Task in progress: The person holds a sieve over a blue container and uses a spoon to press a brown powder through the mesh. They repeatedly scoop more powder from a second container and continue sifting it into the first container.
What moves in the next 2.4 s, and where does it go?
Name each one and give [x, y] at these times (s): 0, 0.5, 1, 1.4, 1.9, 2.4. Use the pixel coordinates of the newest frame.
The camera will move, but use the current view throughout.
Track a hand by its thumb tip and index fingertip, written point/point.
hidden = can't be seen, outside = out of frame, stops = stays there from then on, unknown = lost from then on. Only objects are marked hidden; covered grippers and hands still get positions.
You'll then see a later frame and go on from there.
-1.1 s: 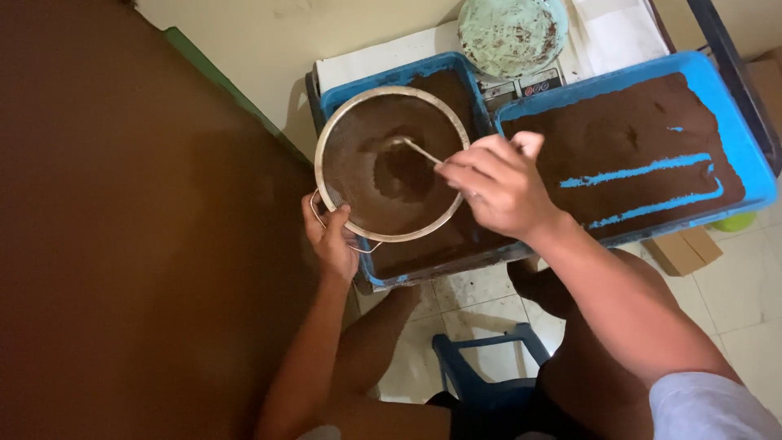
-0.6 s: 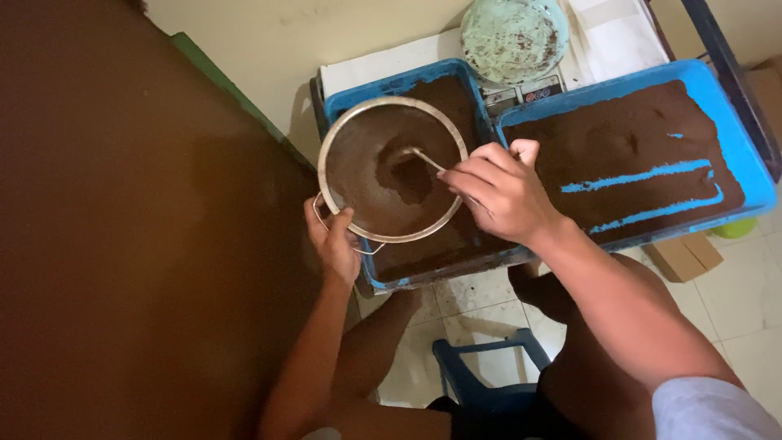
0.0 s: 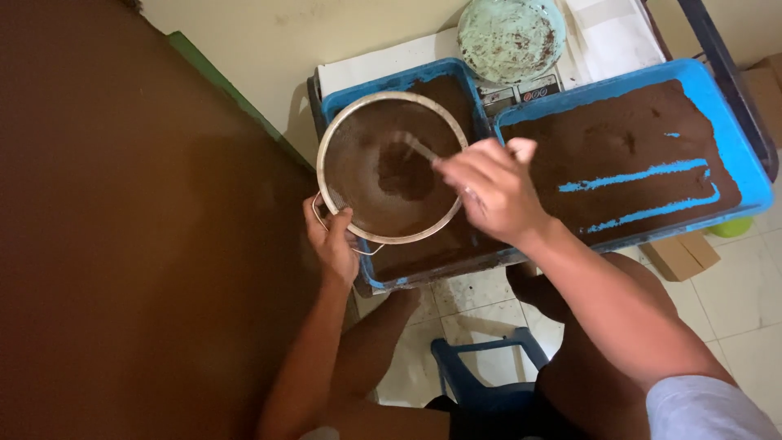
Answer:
metal spoon: [424, 150] [434, 167] [436, 168] [440, 159] [436, 171] [436, 178]
right hand: [450, 173]/[441, 166] [448, 169]/[439, 166] [443, 174]/[439, 169] [454, 165]/[445, 158] [455, 173]/[453, 180] [449, 176]/[452, 179]

